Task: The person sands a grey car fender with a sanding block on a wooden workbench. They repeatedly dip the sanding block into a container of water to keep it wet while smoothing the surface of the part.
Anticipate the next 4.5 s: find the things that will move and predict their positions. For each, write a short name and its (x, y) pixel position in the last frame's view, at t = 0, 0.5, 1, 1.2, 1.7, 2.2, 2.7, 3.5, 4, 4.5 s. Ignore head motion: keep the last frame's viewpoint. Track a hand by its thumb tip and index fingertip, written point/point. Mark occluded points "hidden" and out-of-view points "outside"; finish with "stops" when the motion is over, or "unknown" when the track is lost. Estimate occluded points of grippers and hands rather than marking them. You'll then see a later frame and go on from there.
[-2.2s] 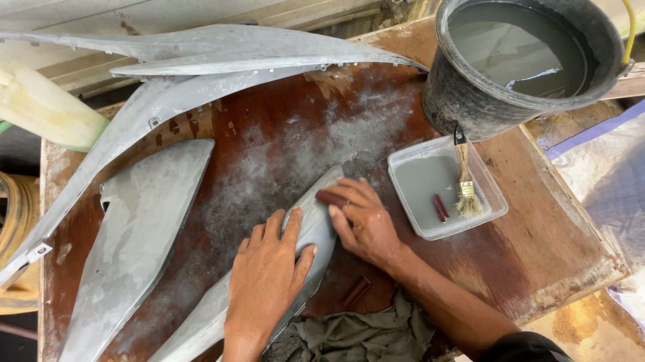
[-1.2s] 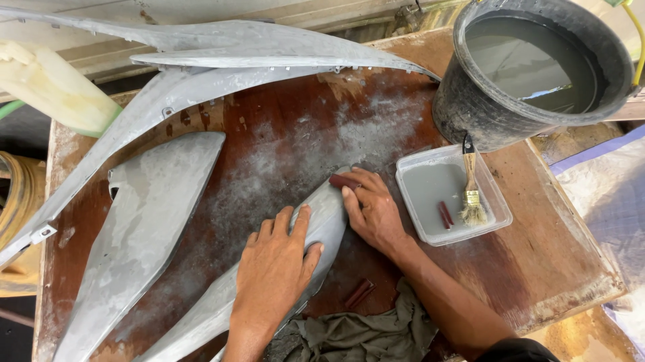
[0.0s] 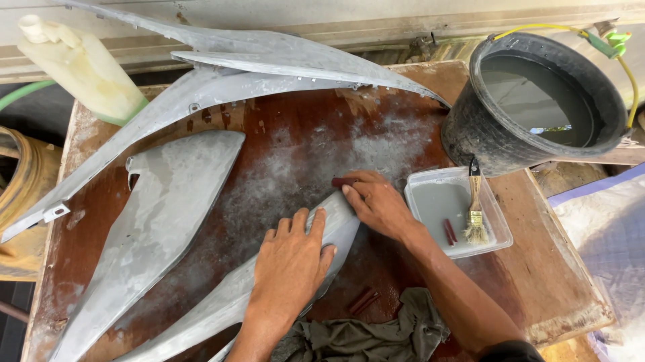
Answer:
dark red sanding block: (344, 182) (354, 179) (358, 174) (361, 171) (360, 173) (354, 176) (352, 180) (346, 185) (346, 187) (359, 181)
right hand: (348, 190)/(340, 190) (356, 184)/(348, 184) (363, 178)/(353, 180) (367, 173)/(362, 179) (367, 174)/(358, 177) (359, 181)/(351, 181) (355, 186)/(346, 186) (353, 190)/(341, 190) (350, 194)/(339, 194) (363, 190)/(351, 188)

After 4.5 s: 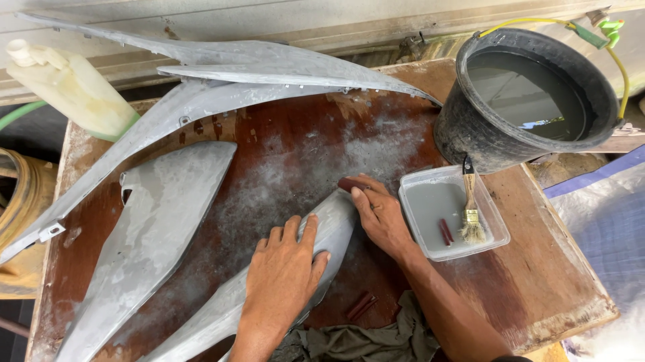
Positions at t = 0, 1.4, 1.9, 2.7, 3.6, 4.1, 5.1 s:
dark red sanding block: (350, 185) (353, 215) (356, 213) (362, 194) (358, 192) (352, 199) (350, 201)
right hand: (353, 193)/(342, 192) (351, 227)/(348, 230) (355, 225)/(347, 215) (362, 206)/(355, 195) (357, 203)/(350, 194) (351, 210)/(342, 199) (349, 211)/(350, 223)

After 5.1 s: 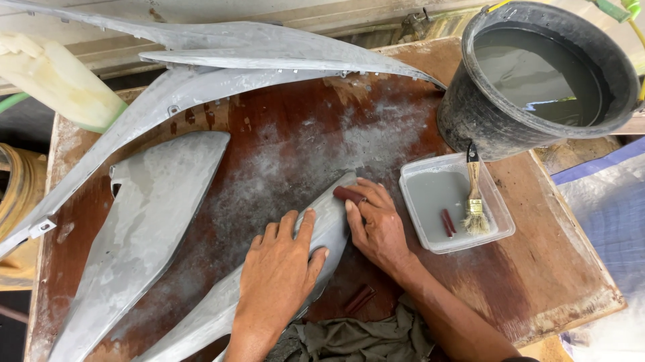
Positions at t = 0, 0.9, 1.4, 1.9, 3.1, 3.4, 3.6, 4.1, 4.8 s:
dark red sanding block: (349, 195) (338, 198) (335, 200) (332, 204) (340, 201) (334, 214) (337, 210) (336, 215) (347, 205)
right hand: (348, 206)/(349, 218) (339, 209)/(331, 210) (336, 212)/(328, 210) (332, 216)/(323, 212) (339, 214)/(336, 220) (334, 228)/(325, 217) (336, 224)/(331, 227) (335, 231)/(331, 233) (345, 219)/(347, 225)

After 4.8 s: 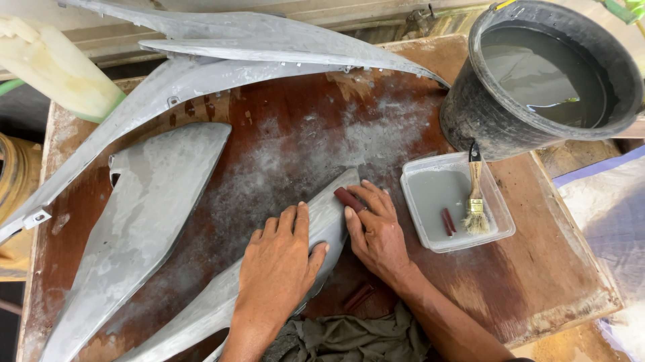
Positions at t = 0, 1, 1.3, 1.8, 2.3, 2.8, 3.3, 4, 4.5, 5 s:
dark red sanding block: (349, 200) (348, 205) (352, 198) (345, 201) (358, 189) (360, 188) (394, 182) (422, 178) (389, 182) (315, 217)
left hand: (321, 244)/(297, 208) (322, 243)/(296, 208) (321, 244)/(297, 209) (322, 244)/(297, 208) (322, 243)/(297, 207) (332, 236)/(315, 200) (367, 226)/(354, 190) (436, 228)/(416, 209) (365, 226)/(351, 199) (294, 263)/(256, 231)
right hand: (347, 214)/(347, 221) (345, 220)/(340, 216) (350, 211)/(349, 217) (343, 214)/(344, 221) (358, 202)/(346, 190) (365, 197)/(349, 189) (401, 190)/(380, 189) (417, 187)/(425, 192) (385, 197)/(387, 211) (314, 234)/(304, 221)

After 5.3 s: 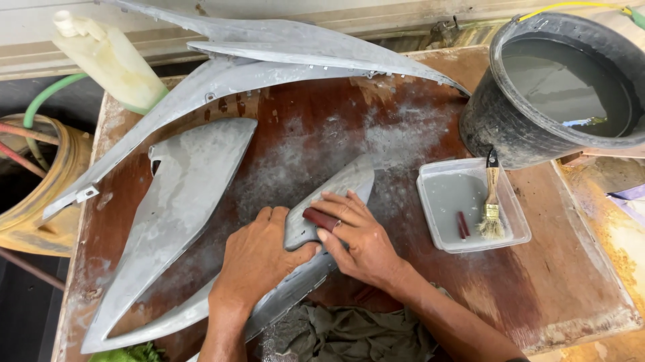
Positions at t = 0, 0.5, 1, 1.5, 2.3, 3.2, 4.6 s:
dark red sanding block: (321, 218) (327, 215) (334, 216) (331, 228) (328, 228) (334, 222) (341, 217)
left hand: (314, 245)/(283, 230) (314, 245)/(280, 231) (314, 244)/(280, 231) (314, 245)/(281, 230) (316, 244)/(282, 216) stops
right hand: (322, 235)/(309, 219) (324, 229)/(318, 219) (331, 229)/(325, 217) (326, 241)/(324, 235) (327, 243)/(318, 223) (331, 237)/(324, 215) (341, 229)/(333, 218)

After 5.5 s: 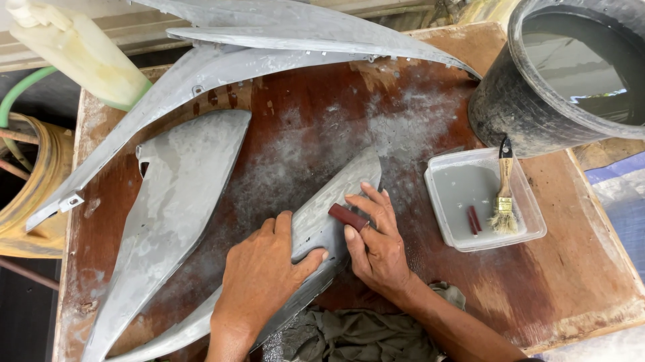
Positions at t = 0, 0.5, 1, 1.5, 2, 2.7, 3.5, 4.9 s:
dark red sanding block: (348, 217) (344, 224) (335, 230) (332, 228) (332, 222) (343, 222) (363, 198) (349, 209)
right hand: (347, 231)/(337, 216) (341, 237)/(332, 222) (333, 244)/(322, 227) (332, 242)/(320, 225) (333, 235)/(322, 220) (339, 236)/(331, 217) (357, 215)/(350, 205) (345, 221)/(337, 210)

